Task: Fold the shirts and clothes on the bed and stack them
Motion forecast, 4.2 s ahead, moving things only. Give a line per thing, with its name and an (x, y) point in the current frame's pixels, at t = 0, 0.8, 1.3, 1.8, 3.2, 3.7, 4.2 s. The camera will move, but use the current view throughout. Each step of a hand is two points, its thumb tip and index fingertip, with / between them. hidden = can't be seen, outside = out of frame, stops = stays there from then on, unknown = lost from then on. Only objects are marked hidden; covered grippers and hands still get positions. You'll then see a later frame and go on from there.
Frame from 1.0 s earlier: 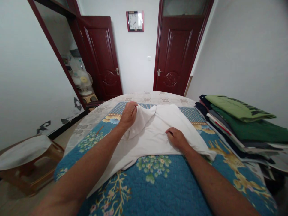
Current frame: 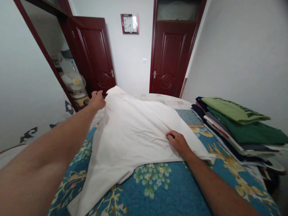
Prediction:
white T-shirt with tiger print: (139, 133) (141, 136) (140, 133) (137, 140) (150, 142) stops
left hand: (110, 93)/(110, 98) (103, 151)/(98, 148) unknown
right hand: (169, 135)/(166, 136) (209, 148)/(208, 150) (214, 146)/(215, 147) (226, 150)/(225, 145) (217, 156)/(213, 150) (213, 166)/(205, 157) (212, 165)/(205, 155)

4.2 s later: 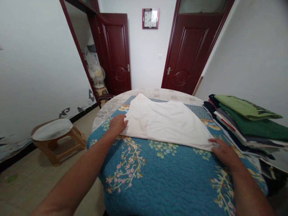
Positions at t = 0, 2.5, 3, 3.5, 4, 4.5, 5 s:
white T-shirt with tiger print: (163, 122) (156, 122) (159, 77) (157, 88) (160, 112) (161, 121) (162, 125)
left hand: (127, 121)/(126, 117) (118, 130)/(115, 131) (129, 47)/(125, 52) (123, 77)/(123, 79) (124, 120)/(123, 123) (115, 133)/(115, 136) (121, 139)/(121, 135)
right hand: (213, 148)/(209, 142) (208, 146)/(205, 148) unknown

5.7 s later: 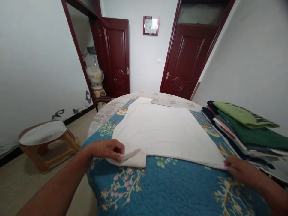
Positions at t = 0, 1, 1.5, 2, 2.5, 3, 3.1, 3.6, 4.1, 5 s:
white T-shirt with tiger print: (162, 133) (155, 128) (155, 128) (154, 128) (154, 127) (155, 127) stops
left hand: (123, 159)/(120, 159) (140, 126)/(136, 120) (138, 120)/(132, 117) (158, 125)/(157, 119) stops
right hand: (227, 166)/(225, 165) (180, 129)/(182, 124) (202, 131)/(205, 129) unknown

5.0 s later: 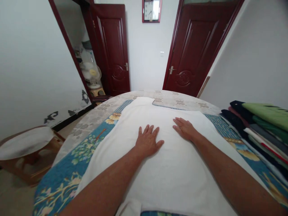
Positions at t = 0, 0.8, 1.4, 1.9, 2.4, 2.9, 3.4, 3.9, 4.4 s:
left hand: (162, 140)/(158, 128) (128, 120)/(122, 116) (128, 119)/(123, 116) (130, 121)/(126, 115) (144, 161)/(147, 148) (144, 162)/(148, 149) (145, 164)/(148, 149) (123, 162)/(127, 148) (106, 165)/(110, 150)
right hand: (175, 126)/(174, 120) (204, 121)/(205, 120) (184, 152)/(185, 140) (222, 159)/(227, 151) (222, 159)/(224, 151) (198, 156)/(198, 143) (168, 175)/(169, 156) (229, 178)/(231, 166) (244, 180)/(247, 170)

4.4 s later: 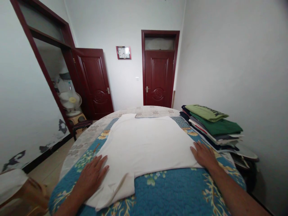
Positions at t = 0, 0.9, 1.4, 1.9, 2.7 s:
left hand: (106, 168)/(107, 158) (131, 167)/(132, 166) (130, 166)/(133, 168) unknown
right hand: (192, 148)/(194, 144) (141, 182)/(136, 169) (132, 189)/(129, 176) (146, 159)/(142, 158) (140, 179)/(130, 178)

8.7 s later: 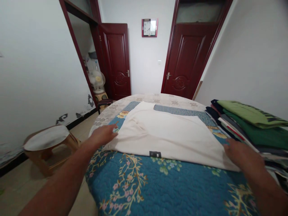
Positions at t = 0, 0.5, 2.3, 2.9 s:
left hand: (116, 133)/(117, 129) (137, 122)/(135, 121) (136, 118)/(137, 114) (137, 121)/(139, 118)
right hand: (226, 144)/(225, 143) (168, 141)/(164, 139) (152, 124)/(150, 117) (147, 126)/(146, 122)

